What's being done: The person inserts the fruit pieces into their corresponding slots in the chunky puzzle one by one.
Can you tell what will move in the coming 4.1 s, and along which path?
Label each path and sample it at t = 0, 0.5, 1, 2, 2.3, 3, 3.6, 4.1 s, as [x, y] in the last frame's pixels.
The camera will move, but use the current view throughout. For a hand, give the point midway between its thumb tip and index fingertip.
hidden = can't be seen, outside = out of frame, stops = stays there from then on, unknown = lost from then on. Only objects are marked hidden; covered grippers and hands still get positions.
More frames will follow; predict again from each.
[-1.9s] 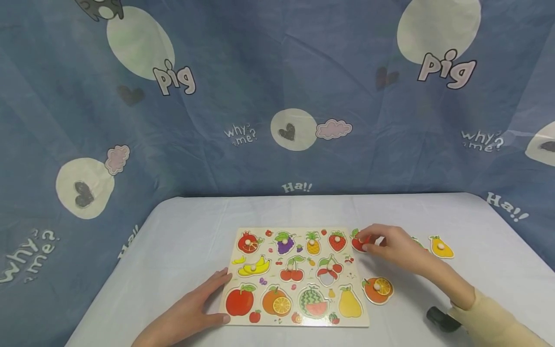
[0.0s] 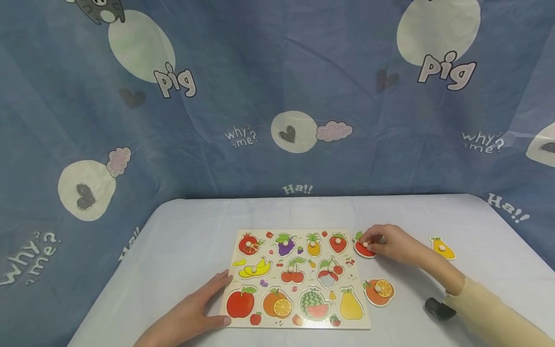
red apple puzzle piece: [365, 247] [366, 250] [366, 257] [356, 276] [351, 280] [334, 283] [317, 290] [306, 297]
right hand: [355, 245] [357, 249] [357, 257] [347, 274] [341, 279] [325, 282] [308, 289] [297, 294]

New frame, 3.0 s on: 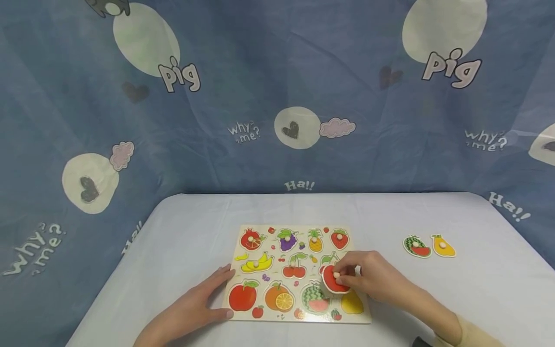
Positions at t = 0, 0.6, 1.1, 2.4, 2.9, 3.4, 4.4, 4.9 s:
red apple puzzle piece: [336, 279] [319, 285] [309, 291] [274, 285] [262, 283] [253, 286] [242, 297] [241, 296]
right hand: [326, 277] [310, 284] [299, 289] [264, 283] [252, 281] [245, 285] [232, 294] [233, 294]

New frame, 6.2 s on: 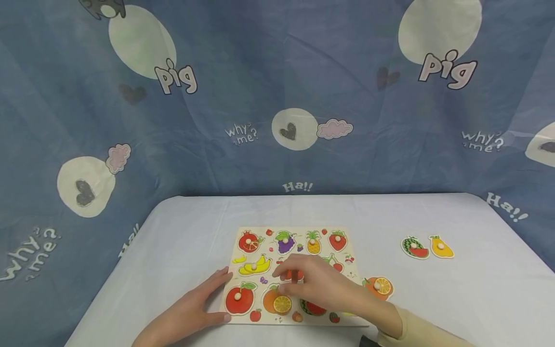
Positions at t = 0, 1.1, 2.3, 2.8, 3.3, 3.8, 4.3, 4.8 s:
orange fruit puzzle piece: [378, 287] [378, 287] [378, 287] [377, 290] [377, 291] [375, 291] [367, 293] [356, 295]
right hand: [269, 284] [329, 287] [368, 286] [365, 288] [365, 288] [364, 288] [358, 291] [346, 292]

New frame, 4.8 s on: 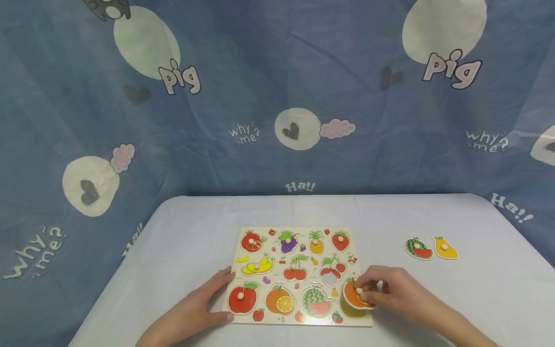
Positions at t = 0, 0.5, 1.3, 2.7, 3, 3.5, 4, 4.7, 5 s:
orange fruit puzzle piece: [359, 295] [345, 297] [325, 300] [296, 299] [291, 300] [284, 299] stops
right hand: [349, 293] [335, 295] [315, 299] [287, 298] [281, 298] [275, 297] [271, 300] [274, 296] [282, 290]

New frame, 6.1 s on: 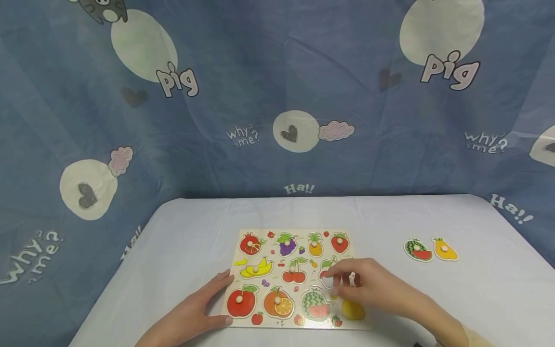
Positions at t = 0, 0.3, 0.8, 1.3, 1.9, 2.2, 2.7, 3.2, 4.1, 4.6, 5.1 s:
watermelon puzzle piece: [418, 251] [418, 251] [418, 251] [418, 251] [418, 251] [418, 251] [418, 251] [418, 251] [414, 253] [408, 256] [400, 260]
right hand: [320, 285] [335, 280] [358, 270] [376, 264] [397, 255] [402, 251] [403, 249] [403, 249] [402, 252] [396, 255] [388, 258]

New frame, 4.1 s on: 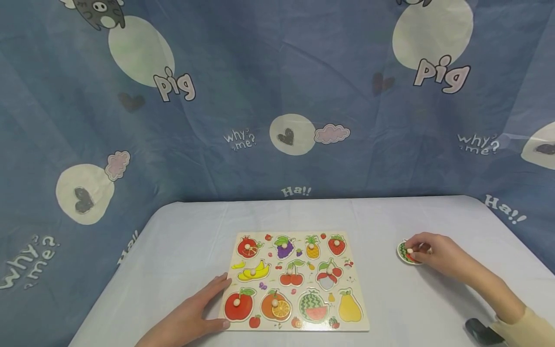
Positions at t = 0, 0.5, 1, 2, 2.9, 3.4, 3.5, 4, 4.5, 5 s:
watermelon puzzle piece: [409, 254] [404, 256] [395, 260] [374, 269] [353, 278] [343, 288] [341, 290] [331, 298] [325, 305] [320, 309]
right hand: [399, 252] [392, 256] [385, 259] [363, 270] [342, 279] [332, 288] [331, 290] [322, 299] [315, 306] [311, 308]

